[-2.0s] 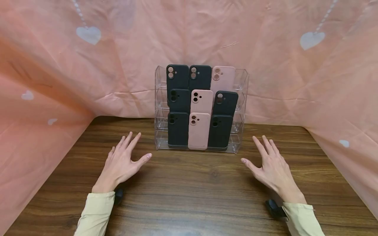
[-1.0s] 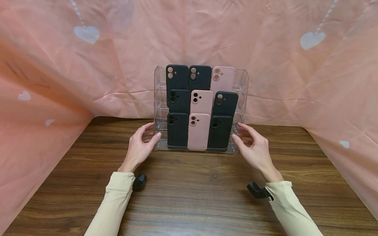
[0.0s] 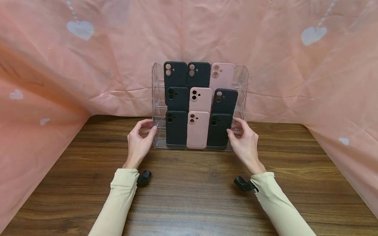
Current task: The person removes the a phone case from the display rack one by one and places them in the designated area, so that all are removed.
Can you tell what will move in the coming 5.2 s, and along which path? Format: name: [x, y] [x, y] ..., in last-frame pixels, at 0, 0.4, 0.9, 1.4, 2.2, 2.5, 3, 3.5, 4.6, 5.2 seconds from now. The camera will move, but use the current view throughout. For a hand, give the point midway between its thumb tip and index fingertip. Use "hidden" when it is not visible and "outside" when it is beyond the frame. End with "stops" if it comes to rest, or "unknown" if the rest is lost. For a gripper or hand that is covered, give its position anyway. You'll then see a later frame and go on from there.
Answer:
black phone case: [219, 130] [221, 131] [226, 125] [226, 128] [221, 150] [219, 157] [219, 166] [220, 171] [220, 175] [219, 175]
right hand: [233, 124] [234, 125] [241, 120] [242, 123] [237, 141] [234, 146] [233, 153] [233, 157] [229, 163] [231, 157]

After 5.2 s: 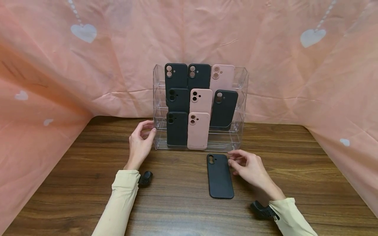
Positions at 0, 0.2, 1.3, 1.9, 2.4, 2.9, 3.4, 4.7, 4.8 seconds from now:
pink phone case: [198, 130] [198, 130] [198, 130] [198, 130] [199, 131] [199, 132] [203, 128] [200, 151] [199, 153]
right hand: [232, 158] [232, 152] [222, 131] [213, 128] [212, 127] [211, 126] [217, 118] [212, 137] [211, 139]

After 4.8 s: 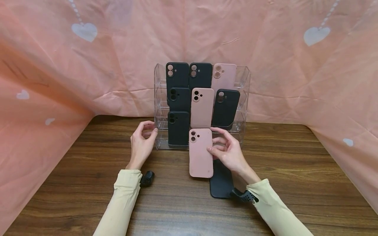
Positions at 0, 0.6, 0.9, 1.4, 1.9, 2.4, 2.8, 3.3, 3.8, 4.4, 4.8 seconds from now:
pink phone case: [201, 153] [200, 161] [200, 162] [197, 167] [197, 171] [198, 172] stops
right hand: [213, 139] [210, 147] [210, 148] [208, 153] [207, 158] [208, 159] [207, 161] [207, 160] [207, 153] [207, 138] [203, 131]

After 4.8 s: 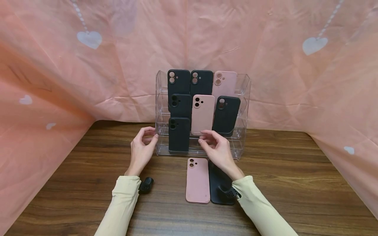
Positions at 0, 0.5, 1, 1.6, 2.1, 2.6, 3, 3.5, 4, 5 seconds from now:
black phone case: [179, 134] [179, 134] [179, 134] [179, 135] [179, 136] [180, 135] [184, 133] [184, 138] [185, 146] [179, 164]
right hand: [203, 137] [198, 134] [194, 134] [192, 133] [192, 132] [194, 130] [197, 128] [198, 129] [199, 135] [190, 152]

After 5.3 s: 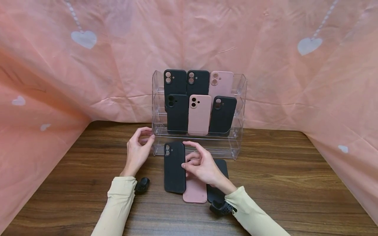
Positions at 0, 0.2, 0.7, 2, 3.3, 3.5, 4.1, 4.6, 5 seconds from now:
black phone case: [175, 167] [175, 168] [173, 172] [171, 176] stops
right hand: [186, 155] [185, 156] [183, 160] [183, 165] [189, 160] [195, 156] [214, 137] [227, 125] [233, 117]

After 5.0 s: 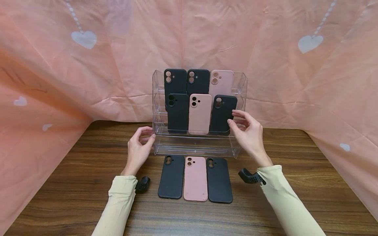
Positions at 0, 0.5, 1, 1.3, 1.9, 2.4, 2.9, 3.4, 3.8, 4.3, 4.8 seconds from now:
black phone case: [223, 113] [223, 113] [223, 116] [222, 116] [227, 114] [228, 124] [232, 140] [236, 153] [239, 162] [245, 172] [245, 176]
right hand: [234, 116] [238, 110] [237, 108] [236, 108] [243, 102] [243, 111] [245, 124] [248, 136] [249, 145] [255, 154] [255, 159]

